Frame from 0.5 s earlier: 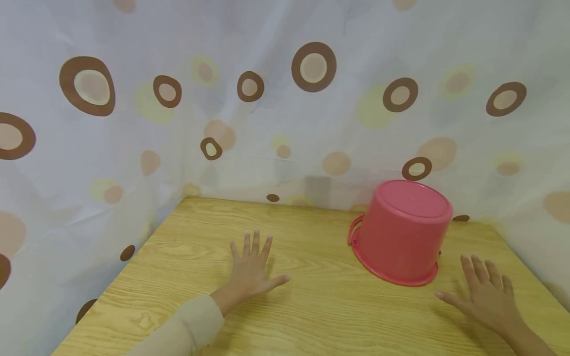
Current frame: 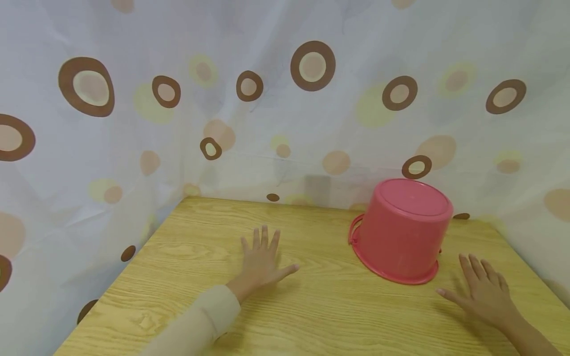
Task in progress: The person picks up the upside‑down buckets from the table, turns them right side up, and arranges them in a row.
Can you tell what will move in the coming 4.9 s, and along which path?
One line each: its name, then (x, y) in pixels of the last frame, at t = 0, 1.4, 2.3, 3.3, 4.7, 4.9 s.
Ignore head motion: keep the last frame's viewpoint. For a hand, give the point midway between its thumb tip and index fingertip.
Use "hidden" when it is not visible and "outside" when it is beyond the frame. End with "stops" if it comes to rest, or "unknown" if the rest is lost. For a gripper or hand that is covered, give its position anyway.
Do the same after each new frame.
left hand: (296, 245) (347, 256) (372, 268) (378, 276) unknown
right hand: (451, 265) (440, 272) (430, 271) (428, 276) stops

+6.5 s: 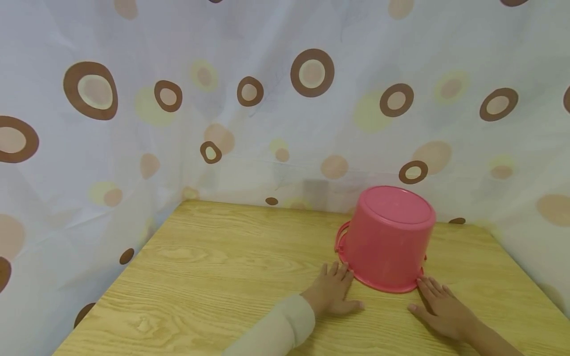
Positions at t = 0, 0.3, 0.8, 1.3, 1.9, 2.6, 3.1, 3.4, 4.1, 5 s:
pink plastic bucket: (387, 238) (387, 238) (383, 239) (380, 239) (376, 240) (372, 240) (369, 240) (366, 241) (362, 242) (355, 241)
right hand: (414, 286) (412, 287) (410, 287) (406, 288) (403, 287) (399, 289) (397, 290) (395, 290) (390, 291) (383, 290)

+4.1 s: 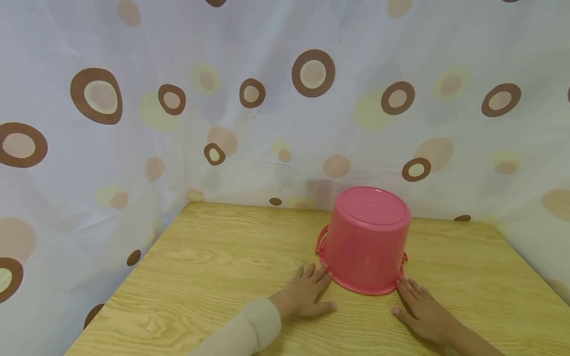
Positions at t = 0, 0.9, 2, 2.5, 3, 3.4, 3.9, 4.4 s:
pink plastic bucket: (366, 240) (359, 239) (350, 239) (347, 238) (343, 238) (341, 238) (337, 238) (333, 238)
right hand: (395, 289) (388, 288) (381, 288) (378, 288) (373, 288) (371, 287) (368, 288) (364, 288)

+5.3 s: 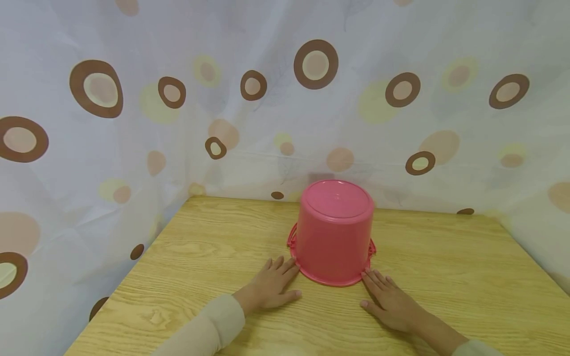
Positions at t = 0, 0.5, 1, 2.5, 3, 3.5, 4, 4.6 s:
right hand: (364, 282) (365, 281) (364, 280) (369, 268) (372, 258) (371, 256) (371, 256) (367, 257)

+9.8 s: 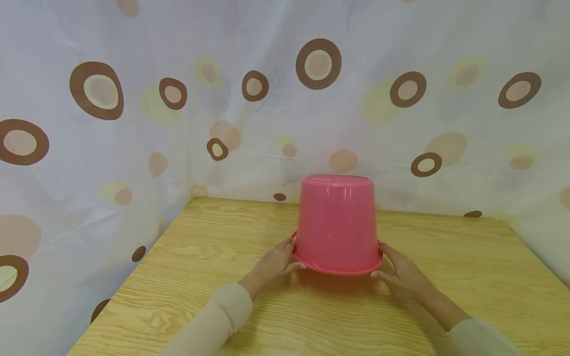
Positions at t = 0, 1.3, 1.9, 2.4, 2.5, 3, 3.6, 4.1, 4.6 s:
pink plastic bucket: (337, 225) (336, 225) (336, 224) (337, 223) (337, 223) (337, 221) (334, 213) (335, 209) (336, 206)
left hand: (307, 247) (304, 248) (303, 245) (303, 245) (303, 245) (302, 243) (300, 238) stops
right hand: (375, 254) (379, 251) (379, 251) (379, 250) (379, 250) (378, 248) (378, 244) stops

